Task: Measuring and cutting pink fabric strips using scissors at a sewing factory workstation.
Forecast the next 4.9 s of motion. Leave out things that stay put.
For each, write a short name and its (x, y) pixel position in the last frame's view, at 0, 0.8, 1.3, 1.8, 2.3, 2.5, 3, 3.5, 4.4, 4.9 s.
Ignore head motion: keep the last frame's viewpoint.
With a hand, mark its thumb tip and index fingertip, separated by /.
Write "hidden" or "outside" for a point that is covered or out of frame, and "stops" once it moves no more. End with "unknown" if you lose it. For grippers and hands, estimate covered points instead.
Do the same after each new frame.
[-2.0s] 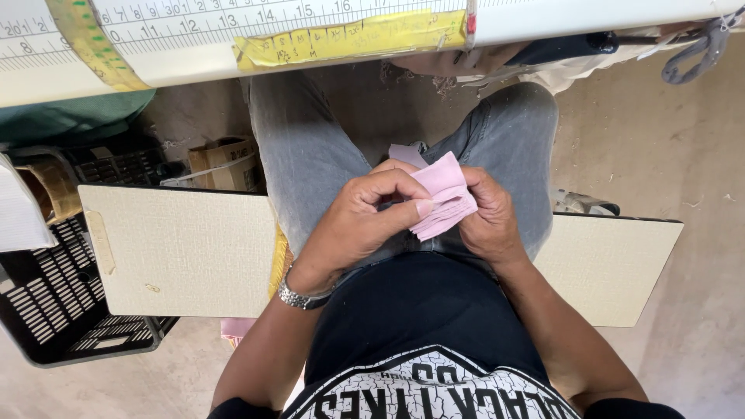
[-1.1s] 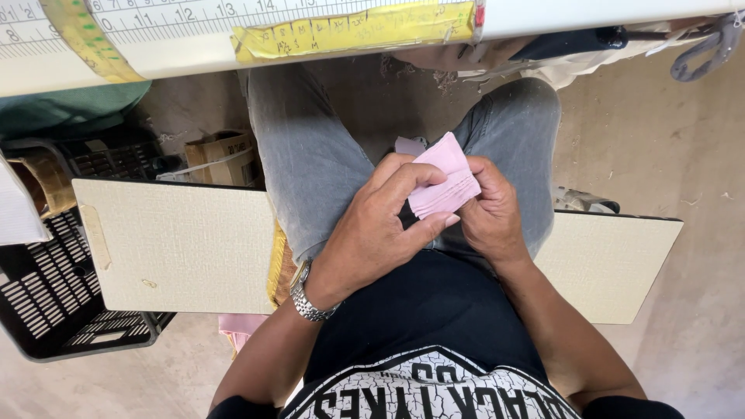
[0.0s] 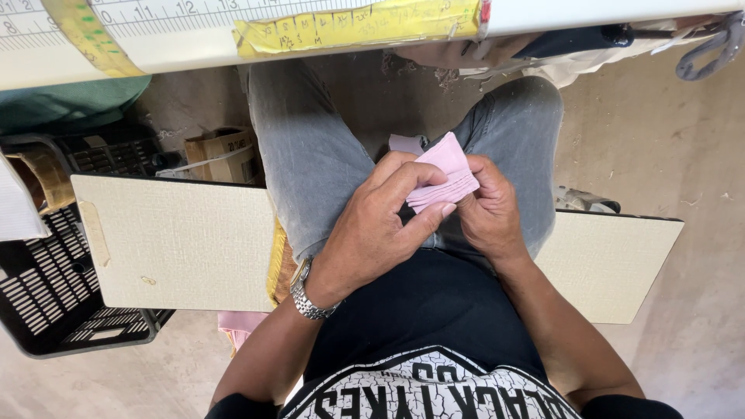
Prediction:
stack of long pink fabric strips: (445, 175) (443, 197) (442, 186) (438, 169) (436, 174) (436, 181) (430, 177) (430, 187) hidden hidden
single long pink fabric strip: hidden hidden hidden hidden hidden hidden hidden hidden (190, 331) outside
left hand: (446, 206)/(447, 177) (437, 218)/(436, 203) (433, 209)/(445, 192) (435, 196)/(432, 184) (424, 186)/(432, 187) (426, 200)/(432, 203) (415, 192)/(421, 190) (415, 184)/(421, 181) outside outside
right hand: (459, 180)/(453, 167) (455, 200)/(450, 187) (453, 188)/(445, 174) (445, 182)/(437, 165) (440, 182)/(433, 166) (438, 183)/(431, 170) (436, 193)/(441, 159) (438, 205)/(441, 193) unknown

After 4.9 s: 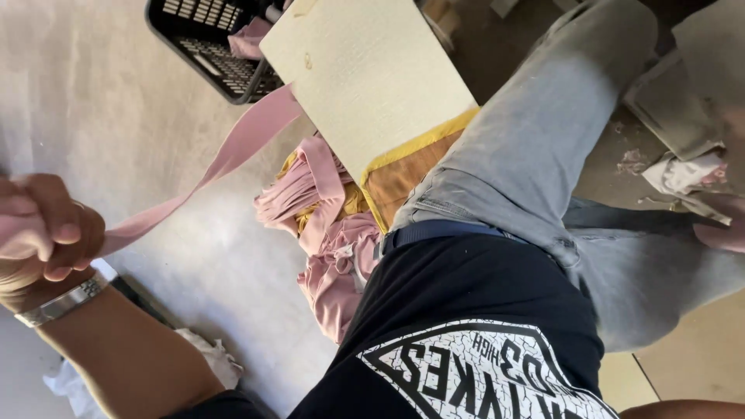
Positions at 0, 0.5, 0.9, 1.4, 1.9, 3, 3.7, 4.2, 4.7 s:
stack of long pink fabric strips: hidden (740, 198) outside outside outside outside outside hidden outside
single long pink fabric strip: (186, 192) (344, 160) hidden hidden hidden hidden hidden hidden hidden
left hand: (18, 226)/(22, 218) (352, 167)/(354, 159) (694, 262)/(726, 203) outside outside outside outside unknown

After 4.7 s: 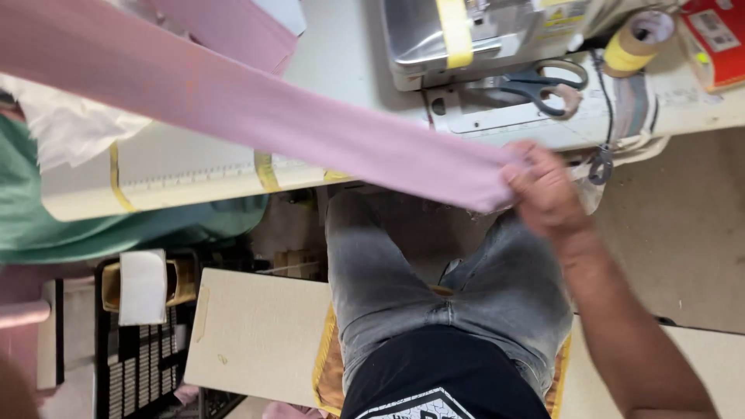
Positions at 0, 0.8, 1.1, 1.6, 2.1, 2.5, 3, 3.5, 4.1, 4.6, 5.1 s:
stack of long pink fabric strips: (244, 111) (293, 133) (290, 136) (267, 140) (263, 137) (260, 144) (244, 140) (257, 143) (264, 145) stops
scissors with dark grey handles: (518, 85) (518, 85) (518, 85) (518, 85) (518, 85) (518, 85) (518, 85) (518, 85) (518, 85) (519, 98) (574, 186)
right hand: (490, 173)/(488, 161) (469, 89)/(479, 89) (466, 97)/(482, 88) (416, 131)/(407, 125) (400, 131)/(391, 123) (398, 136)/(401, 120) (402, 134)/(405, 118) (402, 140)/(405, 122) (482, 115)/(490, 95) (546, 97)/(529, 82) (568, 239)/(567, 204)

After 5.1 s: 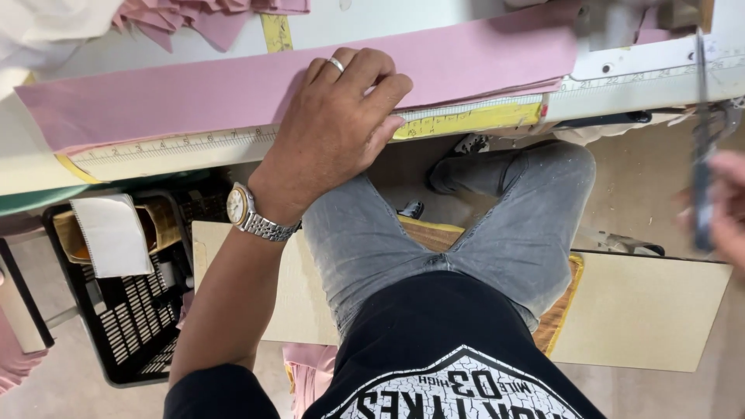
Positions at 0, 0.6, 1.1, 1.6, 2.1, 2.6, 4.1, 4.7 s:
scissors with dark grey handles: (703, 145) (456, 217) (451, 205) (479, 193) (470, 195) (463, 197) (457, 196) (464, 196)
left hand: (397, 121)/(393, 91) (405, 104)/(394, 93) (385, 85)/(388, 94) (402, 85)/(392, 91) (428, 90)/(415, 82) (397, 82)/(401, 99) (412, 92)/(416, 99) (407, 76)/(410, 85)
right hand: (671, 207)/(672, 162) (467, 284)/(442, 229) (461, 273)/(437, 218) (482, 258)/(460, 208) (477, 260)/(453, 210) (479, 264)/(449, 211) (475, 262)/(443, 213) (481, 258)/(449, 213)

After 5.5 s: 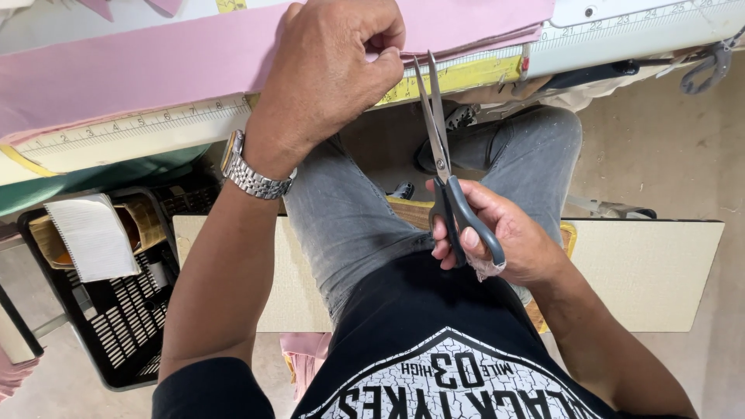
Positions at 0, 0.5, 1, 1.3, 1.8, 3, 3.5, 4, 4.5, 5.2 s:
scissors with dark grey handles: (442, 169) (440, 169) (439, 163) (438, 155) (432, 122) (424, 92) (425, 94) (422, 87) (420, 60) (468, 23)
left hand: (376, 57)/(383, 62) (379, 59)/(383, 65) (381, 53)/(383, 62) (385, 51)/(382, 54) (392, 45)/(394, 46) (397, 51)/(398, 50) (400, 51)/(399, 49) (398, 53)/(400, 51) (398, 49)/(399, 57) (399, 60)/(393, 62)
right hand: (462, 238)/(430, 188) (460, 236)/(426, 190) (458, 230)/(427, 184) (456, 224)/(426, 177) (442, 192)/(421, 152) (420, 158)/(414, 123) (422, 153)/(413, 131) (420, 143)/(413, 127) (421, 113)/(418, 118) (461, 90)/(440, 80)

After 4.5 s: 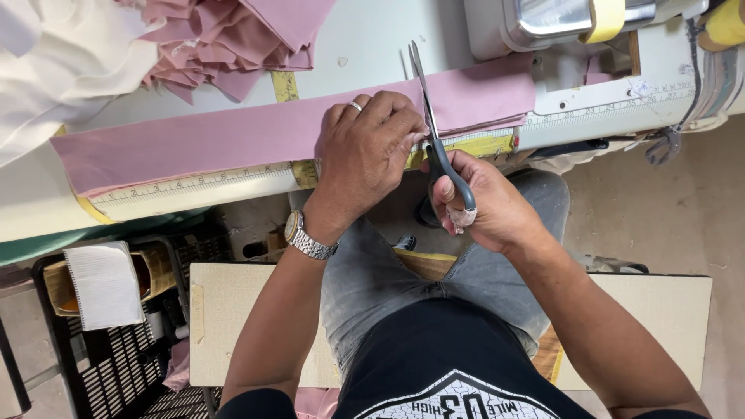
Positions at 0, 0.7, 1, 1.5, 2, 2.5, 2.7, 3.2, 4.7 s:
scissors with dark grey handles: (434, 136) (473, 112) (464, 136) (473, 139) (500, 186) (474, 221) (485, 215) (477, 223) (423, 197)
shorter pink fabric strip piece: hidden hidden (238, 118) (67, 376) (339, 251) (346, 250) stops
left hand: (419, 129)/(419, 135) (419, 137)/(414, 138) (192, 131)/(193, 119) outside (419, 252)/(418, 249) (307, 142)/(311, 141) (194, 159)/(202, 153) (148, 167)/(150, 159) (387, 143)/(399, 139)
right hand: (436, 177)/(432, 180) (469, 160)/(450, 152) (476, 177)/(451, 164) (487, 183)/(462, 168) (534, 253)/(472, 212) (502, 289)/(455, 246) (509, 273)/(469, 236) (497, 270)/(467, 234) (432, 243)/(410, 213)

